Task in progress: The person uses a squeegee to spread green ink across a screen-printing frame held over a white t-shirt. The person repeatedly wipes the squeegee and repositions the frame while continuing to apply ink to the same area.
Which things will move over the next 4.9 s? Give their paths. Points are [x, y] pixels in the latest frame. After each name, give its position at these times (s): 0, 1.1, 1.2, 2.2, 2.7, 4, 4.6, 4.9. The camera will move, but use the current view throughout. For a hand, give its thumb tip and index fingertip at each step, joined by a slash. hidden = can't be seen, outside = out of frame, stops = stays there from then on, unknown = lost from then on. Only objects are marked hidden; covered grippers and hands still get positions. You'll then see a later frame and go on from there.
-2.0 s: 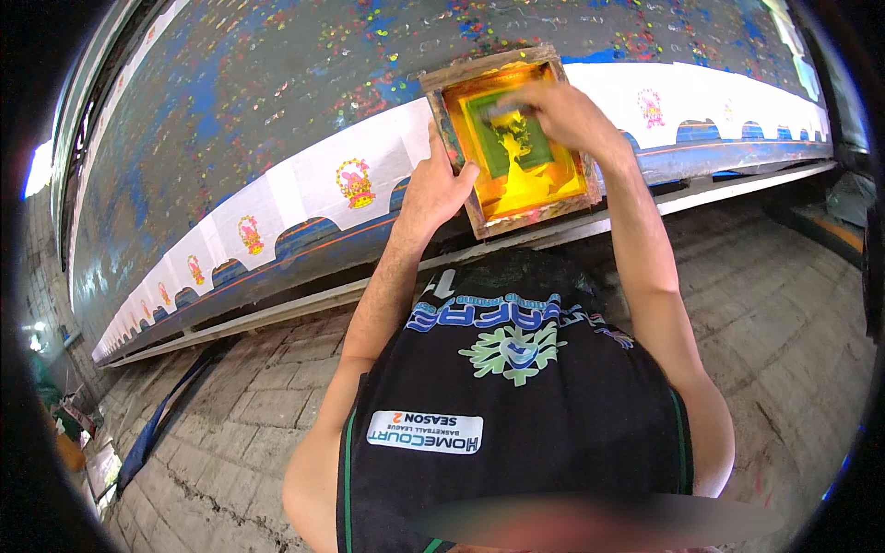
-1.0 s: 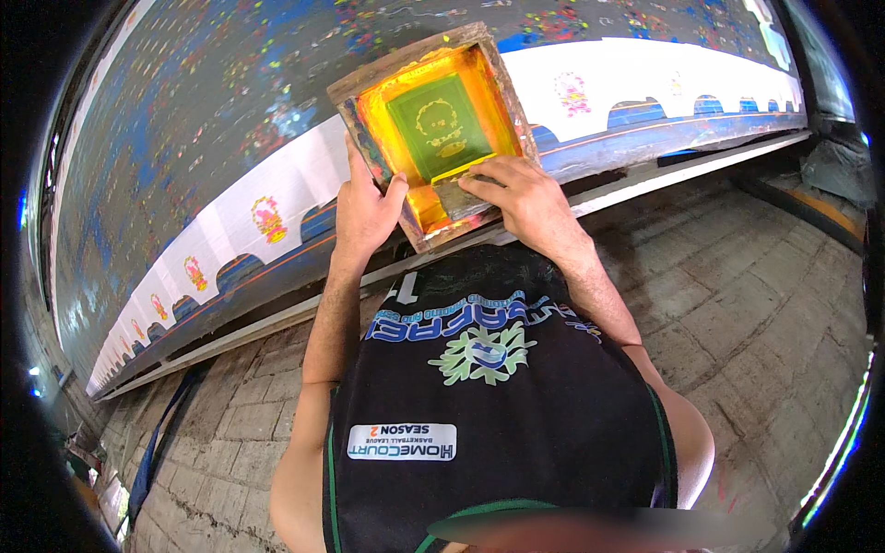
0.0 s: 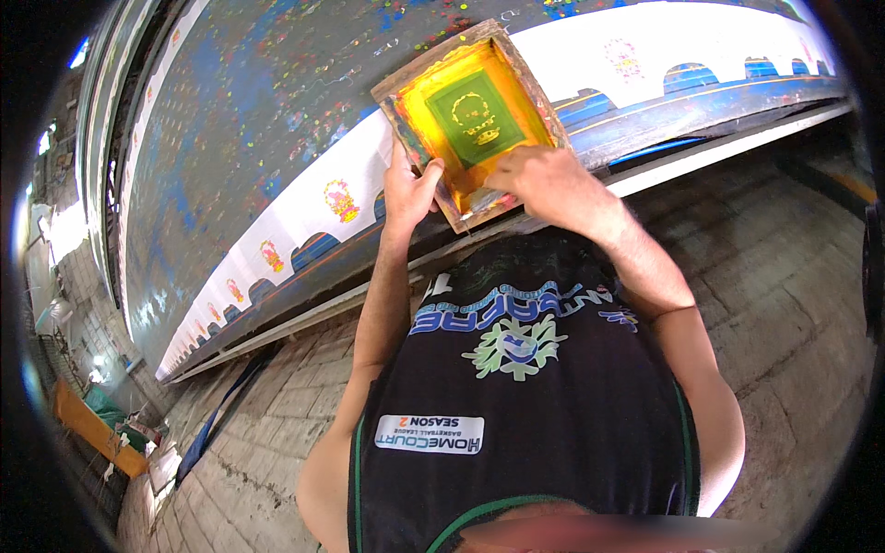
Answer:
wooden screen-printing frame: [473, 123] [536, 116] [540, 116] [529, 96] [533, 103] [581, 98] [575, 105] [546, 100]
small squeegee: [492, 196] [538, 80] [544, 88] [557, 137] [556, 148] [564, 55] [600, 151] [573, 154]
left hand: [437, 158]/[407, 117] [508, 147]/[455, 106] [511, 147]/[459, 106] [499, 132]/[445, 83] [492, 140]/[459, 93] [547, 120]/[509, 75] [543, 129]/[505, 84] [510, 138]/[475, 88]
right hand: [518, 185]/[490, 176] [570, 80]/[531, 70] [575, 85]/[536, 74] [587, 143]/[561, 124] [580, 157]/[560, 135] [599, 53]/[553, 46] [633, 154]/[604, 138] [604, 165]/[579, 143]

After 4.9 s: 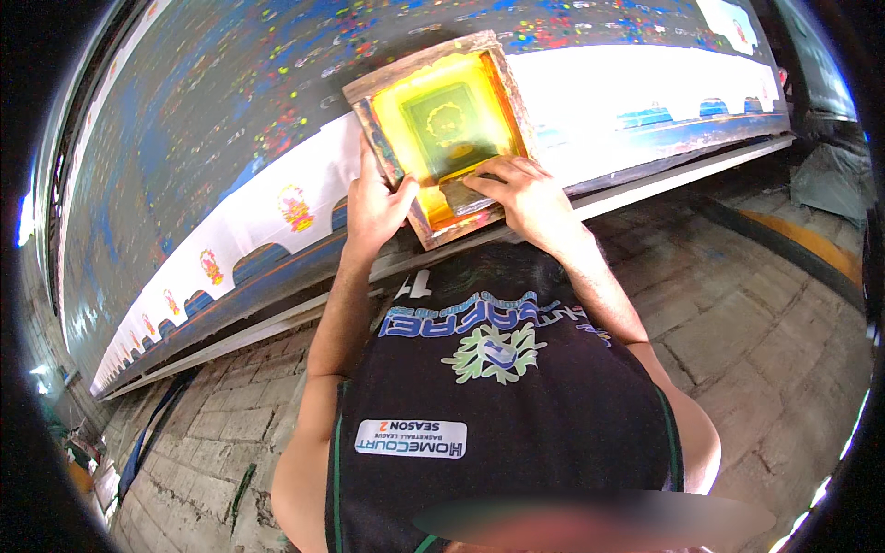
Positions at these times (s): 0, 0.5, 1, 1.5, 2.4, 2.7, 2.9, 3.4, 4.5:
wooden screen-printing frame: [444, 135] [466, 125] [468, 131] [187, 269] [105, 330] [112, 315] [113, 319] [148, 301] [153, 307]
small squeegee: [466, 191] [489, 181] [490, 192] [177, 278] [109, 338] [116, 327] [118, 336] [156, 324] [139, 306]
left hand: [405, 172]/[374, 121] [422, 164]/[395, 108] [425, 167]/[400, 117] [179, 286]/[165, 260] [108, 332]/[102, 321] [114, 320]/[108, 307] [117, 326]/[107, 309] [150, 311]/[136, 288] [149, 319]/[140, 296]
right hand: [499, 201]/[473, 179] [524, 191]/[496, 171] [528, 195]/[496, 178] [188, 282]/[177, 272] [110, 340]/[108, 338] [118, 329]/[115, 326] [122, 340]/[116, 334] [165, 329]/[153, 321] [144, 307]/[137, 301]

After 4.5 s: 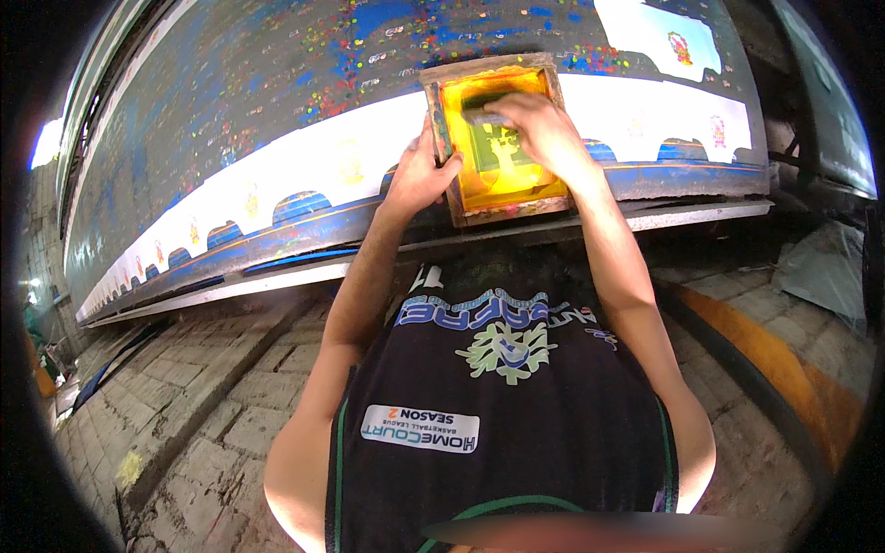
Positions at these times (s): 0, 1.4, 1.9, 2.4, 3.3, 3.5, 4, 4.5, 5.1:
wooden screen-printing frame: [501, 138] [411, 134] [514, 108] [662, 109] [656, 118] [657, 123] [647, 113] [637, 103] [689, 102]
small squeegee: [488, 116] [434, 167] [536, 152] [680, 150] [667, 101] [659, 93] [658, 135] [650, 129] [704, 148]
left hand: [460, 156]/[429, 112] [388, 148]/[361, 121] [479, 133]/[452, 85] [626, 126]/[602, 81] [626, 135]/[601, 84] [629, 139]/[601, 87] [621, 130]/[591, 80] [613, 120]/[576, 75] [658, 125]/[638, 73]
right hand: [517, 123]/[491, 105] [458, 177]/[436, 158] [570, 166]/[548, 143] [698, 167]/[687, 143] [683, 108]/[670, 93] [677, 100]/[660, 82] [683, 140]/[665, 125] [679, 138]/[656, 121] [719, 157]/[708, 141]

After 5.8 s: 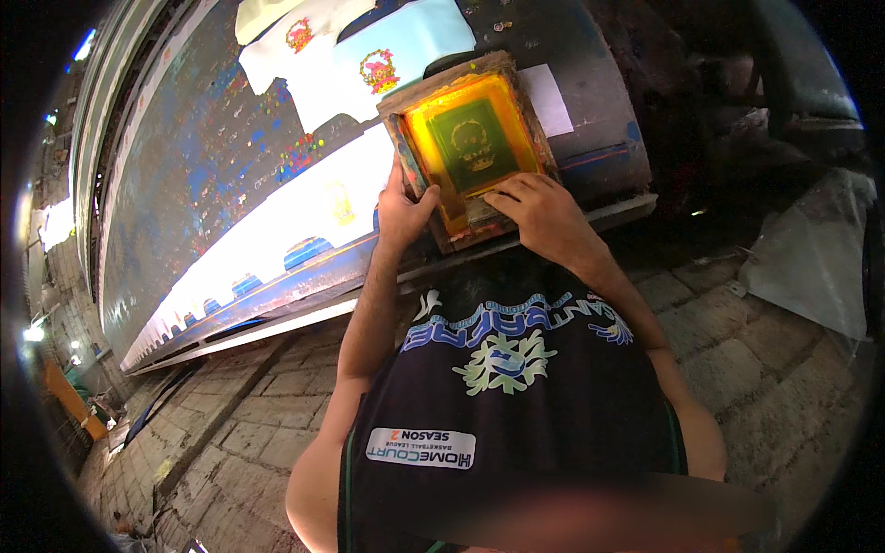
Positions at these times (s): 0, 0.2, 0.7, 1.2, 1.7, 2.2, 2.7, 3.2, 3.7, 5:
wooden screen-printing frame: [470, 149] [473, 151] [468, 158] [465, 156] [469, 159] [464, 159] [460, 152] [459, 159] [458, 152] [525, 136]
small squeegee: [488, 209] [492, 214] [476, 189] [447, 160] [465, 145] [480, 192] [441, 127] [472, 217] [449, 133] [558, 211]
left hand: [434, 188]/[398, 146] [440, 193]/[407, 149] [434, 195]/[398, 156] [425, 181]/[401, 160] [421, 182]/[406, 164] [417, 182]/[402, 165] [414, 178]/[398, 162] [412, 184]/[399, 170] [416, 180]/[392, 164] [483, 182]/[436, 139]
right hand: [514, 210]/[492, 196] [517, 213]/[493, 200] [507, 186]/[481, 178] [467, 158]/[446, 149] [487, 142]/[464, 136] [500, 196]/[483, 182] [458, 129]/[436, 118] [500, 217]/[472, 206] [473, 134]/[448, 127] [614, 174]/[601, 157]

